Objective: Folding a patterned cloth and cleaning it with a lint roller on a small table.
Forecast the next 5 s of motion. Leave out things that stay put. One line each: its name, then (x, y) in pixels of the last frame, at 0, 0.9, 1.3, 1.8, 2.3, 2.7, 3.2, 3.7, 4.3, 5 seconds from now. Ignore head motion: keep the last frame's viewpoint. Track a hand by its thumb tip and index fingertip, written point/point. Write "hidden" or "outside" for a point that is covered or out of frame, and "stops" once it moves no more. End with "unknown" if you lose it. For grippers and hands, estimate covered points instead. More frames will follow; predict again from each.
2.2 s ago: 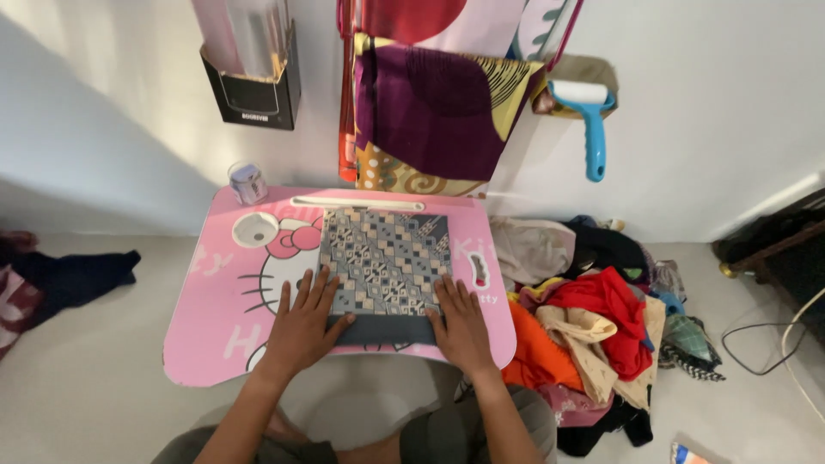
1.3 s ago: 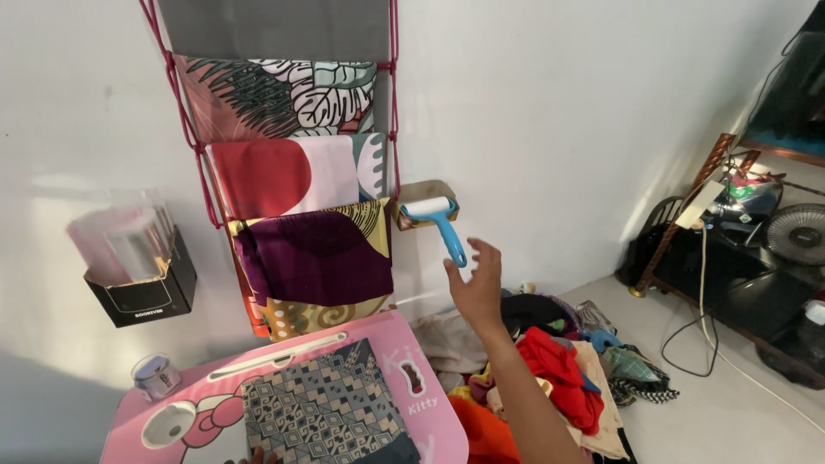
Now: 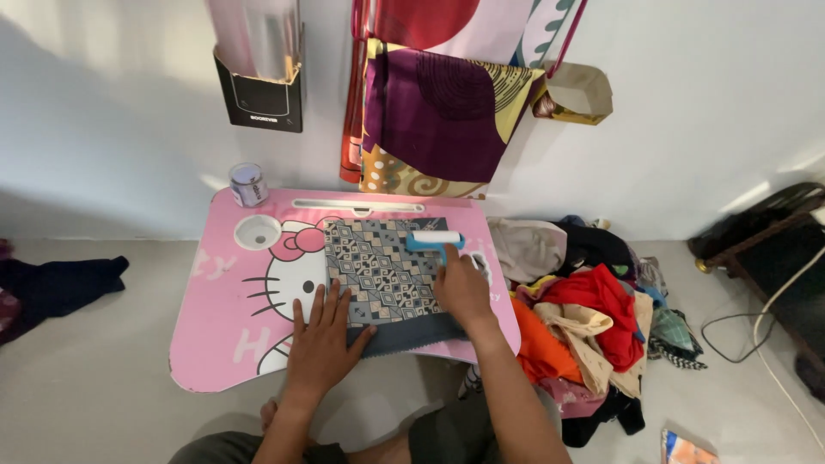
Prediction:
blue lint roller: (438, 245) (421, 298) (399, 236) (408, 323) (367, 231) (391, 339) (347, 230) (380, 348) (416, 306) (454, 328)
left hand: (373, 330)/(343, 291) (368, 327)/(340, 294) (366, 327)/(339, 294) (343, 322)/(332, 289) (337, 327)/(324, 284) (316, 312)/(296, 277) (306, 306)/(288, 278) (320, 314)/(304, 284) (333, 339)/(334, 289) (383, 371)/(364, 316)
right hand: (443, 272)/(448, 247) (429, 332)/(434, 300) (402, 268)/(411, 242) (418, 367)/(426, 329) (365, 262)/(374, 235) (395, 383)/(401, 347) (347, 261)/(354, 235) (397, 400)/(395, 353) (456, 315)/(439, 296) (470, 369)/(473, 333)

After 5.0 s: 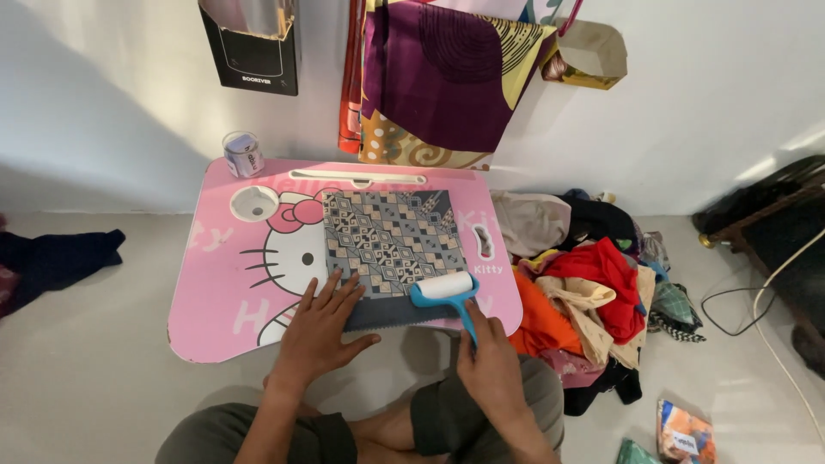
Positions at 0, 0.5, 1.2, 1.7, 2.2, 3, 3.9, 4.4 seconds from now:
blue lint roller: (451, 298) (433, 203) (421, 290) (388, 196) (379, 296) (359, 281) (456, 286) (448, 294)
left hand: (380, 339)/(360, 285) (370, 332)/(360, 290) (364, 309)/(353, 275) (355, 306)/(346, 277) (332, 303)/(318, 253) (306, 283)/(296, 247) (331, 303)/(339, 270) (354, 310)/(342, 278)
right hand: (466, 337)/(470, 302) (442, 231)/(445, 212) (435, 323)/(438, 293) (396, 222)/(400, 202) (391, 336)/(399, 301) (363, 324)/(373, 290) (497, 291)/(472, 277) (465, 335)/(466, 299)

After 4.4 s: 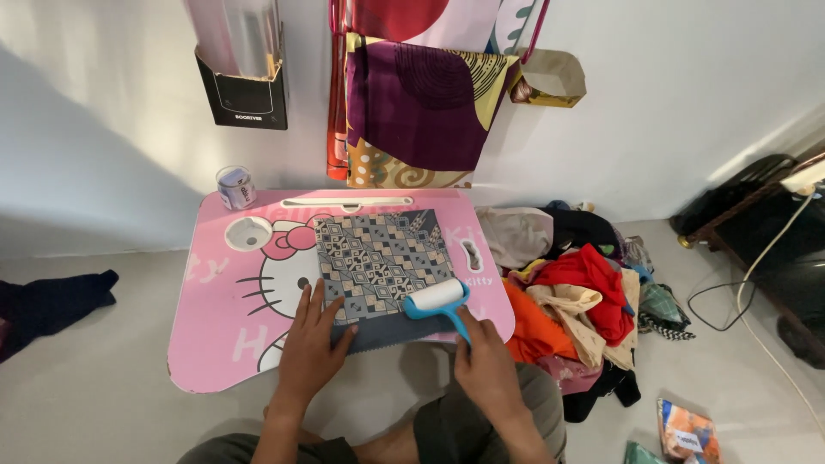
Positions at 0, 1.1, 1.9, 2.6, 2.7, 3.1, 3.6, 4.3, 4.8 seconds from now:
blue lint roller: (443, 307) (451, 325) (395, 241) (372, 279) (366, 254) (363, 259) (351, 293) (359, 324) (389, 306)
left hand: (354, 329)/(340, 299) (352, 333)/(336, 303) (354, 331)/(337, 304) (337, 336)/(330, 293) (340, 333)/(331, 291) (328, 316)/(318, 281) (296, 305)/(286, 280) (297, 311)/(289, 284) (328, 336)/(332, 302)
right hand: (463, 345)/(461, 310) (462, 362)/(467, 331) (399, 271)/(402, 248) (380, 313)/(383, 285) (369, 284)/(375, 265) (363, 291)/(372, 268) (357, 327)/(360, 298) (365, 374)/(370, 331) (432, 306)/(403, 292)

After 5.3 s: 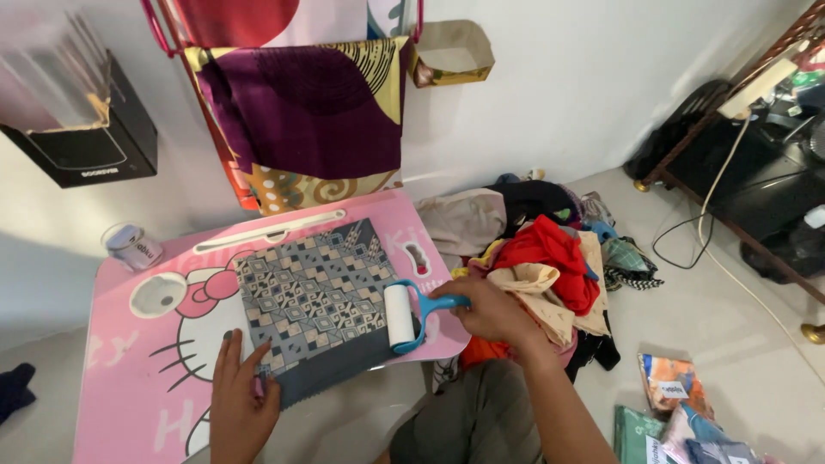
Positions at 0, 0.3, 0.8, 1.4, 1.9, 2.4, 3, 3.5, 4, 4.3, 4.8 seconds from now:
blue lint roller: (416, 309) (425, 303) (485, 78) (472, 57) (471, 64) (463, 84) stops
gray-blue patterned cloth: (322, 307) (322, 307) (322, 307) (322, 307) (322, 307) (321, 308) (332, 328) (328, 326) (320, 308) stops
left hand: (272, 386)/(267, 348) (273, 380)/(271, 347) (273, 362)/(275, 347) (285, 368)/(290, 350) (304, 395)/(295, 346) (285, 406)/(283, 352) (275, 421)/(292, 377) (263, 416)/(270, 393) (228, 332)/(242, 335) (238, 321)/(242, 323) (229, 327)/(236, 325)
right hand: (464, 313)/(434, 297) (468, 324)/(449, 297) (496, 133)/(512, 99) (482, 97)/(491, 69) (479, 102)/(489, 76) (368, 357)/(358, 286) (416, 370)/(377, 347) (414, 350)/(397, 340) (385, 274)/(385, 283) (383, 273)/(380, 285) (392, 282)/(393, 286)

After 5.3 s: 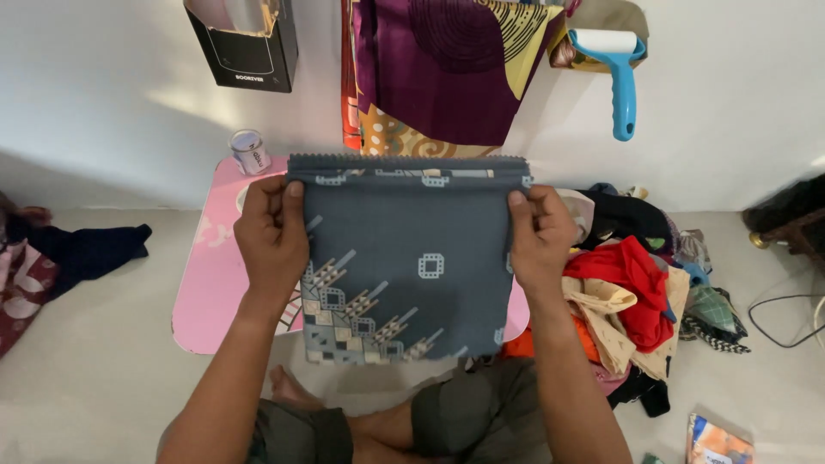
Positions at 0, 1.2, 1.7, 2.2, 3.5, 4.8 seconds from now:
gray-blue patterned cloth: (406, 258) (389, 272) (391, 274) (390, 267) (381, 277) (386, 258)
left hand: (292, 185)/(296, 182) (323, 212)/(322, 193) (329, 221)/(334, 214) (316, 197)/(315, 183) (326, 258)/(301, 229) (325, 325)/(306, 293)
right hand: (519, 192)/(512, 198) (433, 213)/(434, 202) (437, 219)/(431, 197) (439, 200)/(443, 190) (437, 250)/(452, 229) (437, 334)/(452, 300)

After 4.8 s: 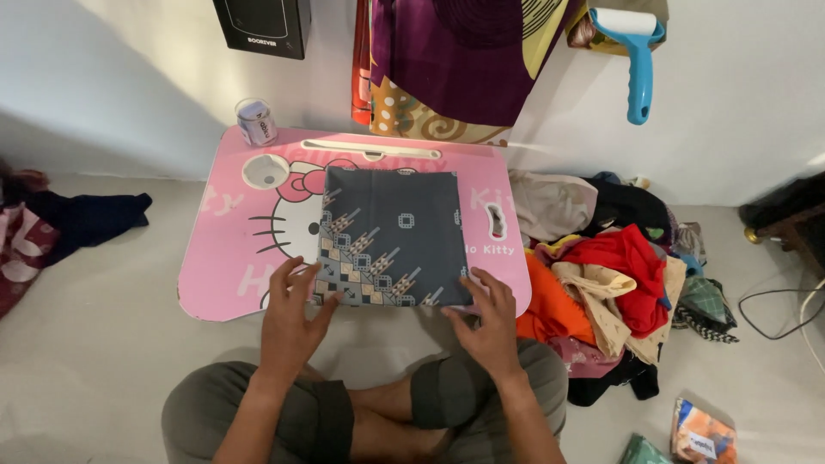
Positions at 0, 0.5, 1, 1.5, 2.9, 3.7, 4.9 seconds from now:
gray-blue patterned cloth: (392, 236) (393, 240) (394, 240) (395, 235) (389, 214) (401, 251) (400, 248)
left hand: (335, 294)/(318, 261) (332, 302)/(340, 290) (334, 299)/(338, 293) (325, 278)/(328, 272) (324, 274)/(329, 266) (328, 289)/(328, 275) (339, 243)/(328, 196)
right hand: (443, 308)/(460, 275) (443, 308)/(437, 296) (451, 303)/(446, 299) (466, 278)/(466, 270) (460, 274)/(450, 261) (479, 282)/(474, 278) (456, 268)/(452, 233)

